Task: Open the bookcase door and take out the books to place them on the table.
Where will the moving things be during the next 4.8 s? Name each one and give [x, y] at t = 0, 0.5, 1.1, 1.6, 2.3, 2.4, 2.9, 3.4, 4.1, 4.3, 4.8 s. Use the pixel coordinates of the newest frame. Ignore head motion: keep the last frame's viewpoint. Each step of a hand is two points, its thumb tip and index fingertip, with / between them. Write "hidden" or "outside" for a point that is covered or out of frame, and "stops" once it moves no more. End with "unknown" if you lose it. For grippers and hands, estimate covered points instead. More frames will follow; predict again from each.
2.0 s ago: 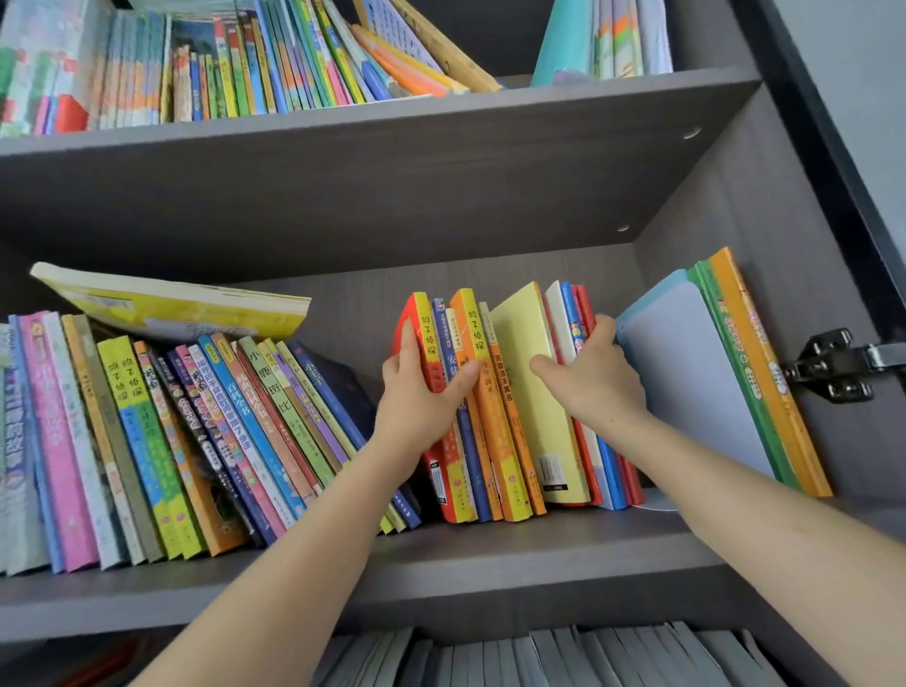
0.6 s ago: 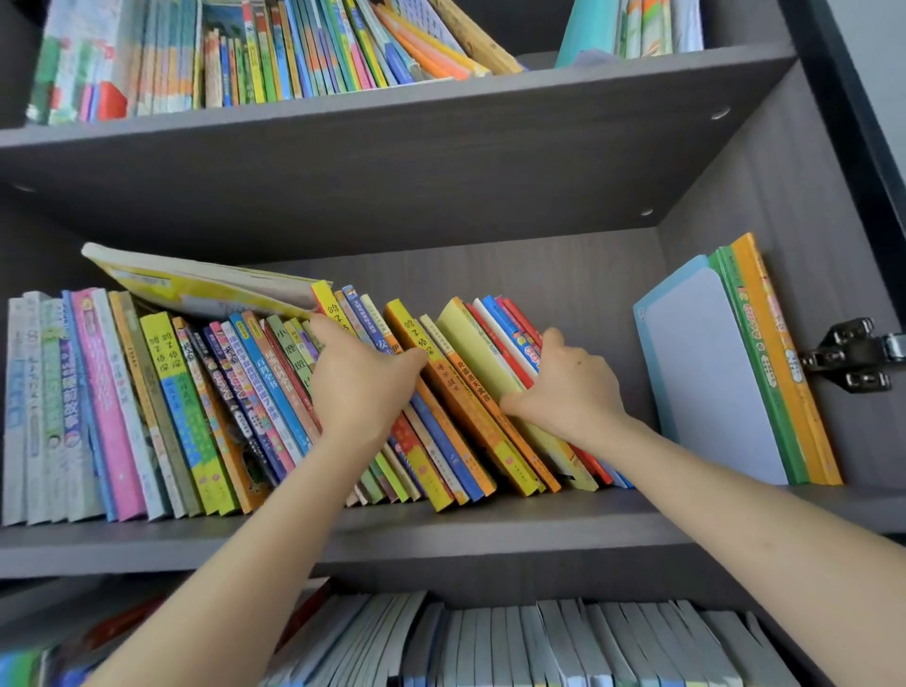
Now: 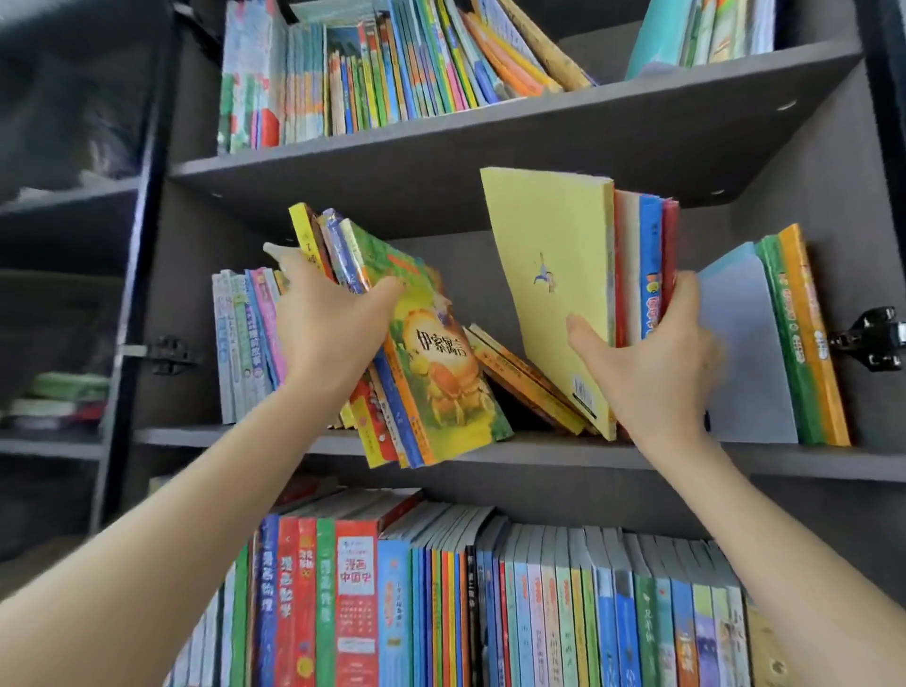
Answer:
book bundle with pale yellow back cover: [580, 290] outside hidden hidden outside outside outside hidden hidden hidden hidden

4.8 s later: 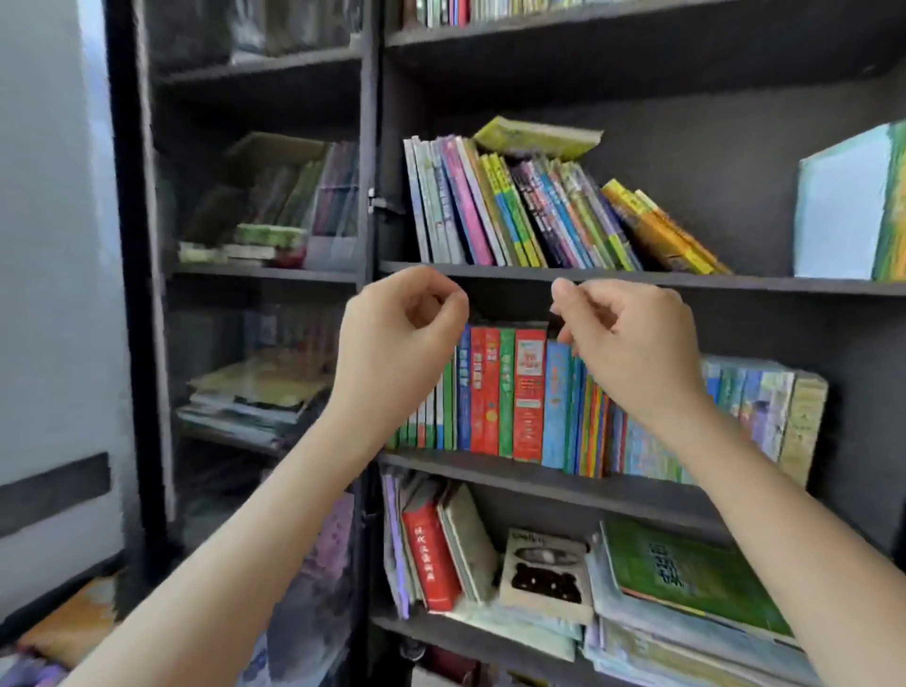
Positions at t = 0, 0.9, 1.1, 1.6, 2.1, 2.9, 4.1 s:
book bundle with purple and orange covers: [654, 229] [658, 224] [657, 222] [637, 214] [647, 218] [692, 208] [686, 208]
yellow diary-writing book with thin books: [538, 137] [538, 137] [547, 136] [564, 115] [568, 115] [620, 148] [621, 207]
left hand: [459, 292]/[464, 309] [475, 106]/[479, 144] [502, 118]/[501, 145] [539, 105]/[545, 101] [533, 116]/[537, 112] [609, 158]/[605, 164] [624, 194]/[581, 178]
right hand: [567, 277]/[566, 329] [652, 232]/[667, 228] [655, 222]/[671, 218] [600, 205]/[630, 200] [606, 225]/[636, 198] [671, 204]/[715, 190] [664, 203]/[703, 188]

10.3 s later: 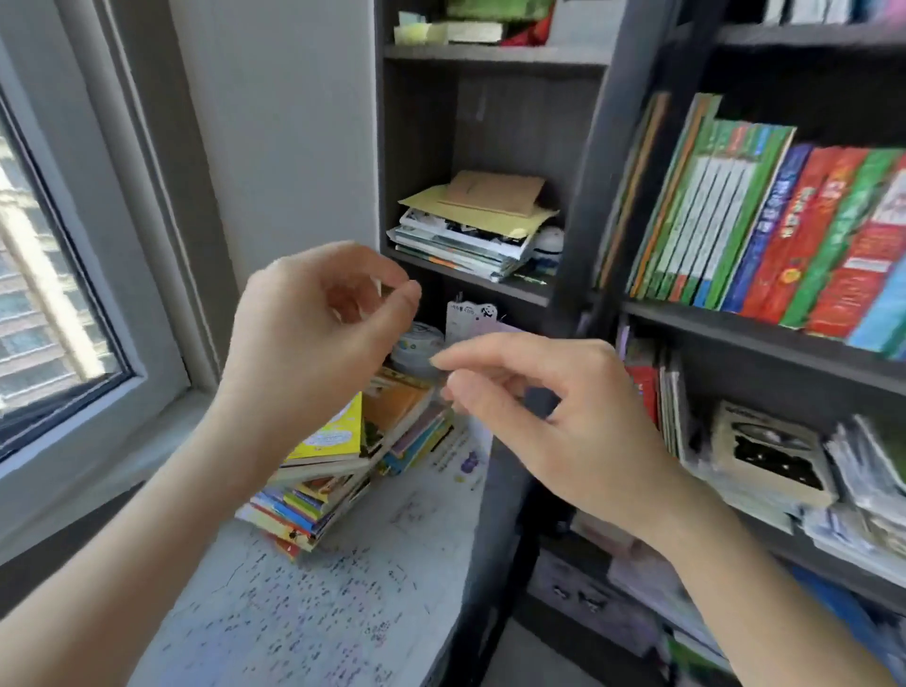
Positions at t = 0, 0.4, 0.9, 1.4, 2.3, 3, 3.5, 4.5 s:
left hand: [419, 285]/[417, 295] outside outside outside outside outside outside outside
right hand: [453, 371]/[427, 361] outside outside outside outside outside outside outside

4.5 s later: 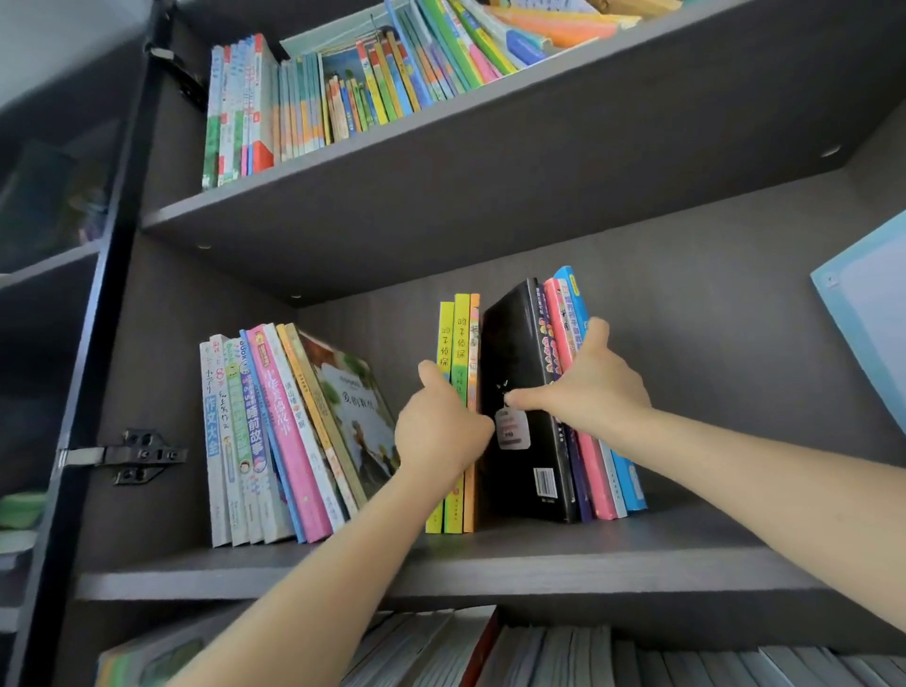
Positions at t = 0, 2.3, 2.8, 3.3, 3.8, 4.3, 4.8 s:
book bundle with black back cover: [556, 397] hidden hidden hidden outside outside outside

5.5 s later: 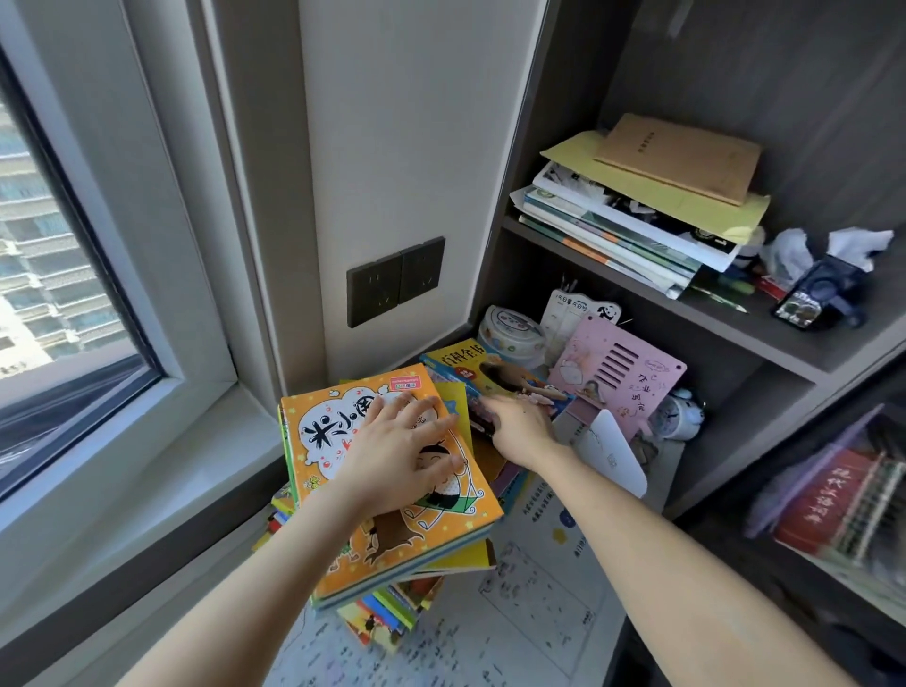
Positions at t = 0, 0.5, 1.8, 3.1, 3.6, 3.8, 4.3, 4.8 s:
left hand: [470, 456]/[463, 409] [466, 426]/[462, 404] [482, 439]/[486, 428] unknown
right hand: [504, 426]/[479, 393] [504, 414]/[526, 424] [511, 474]/[502, 503] unknown

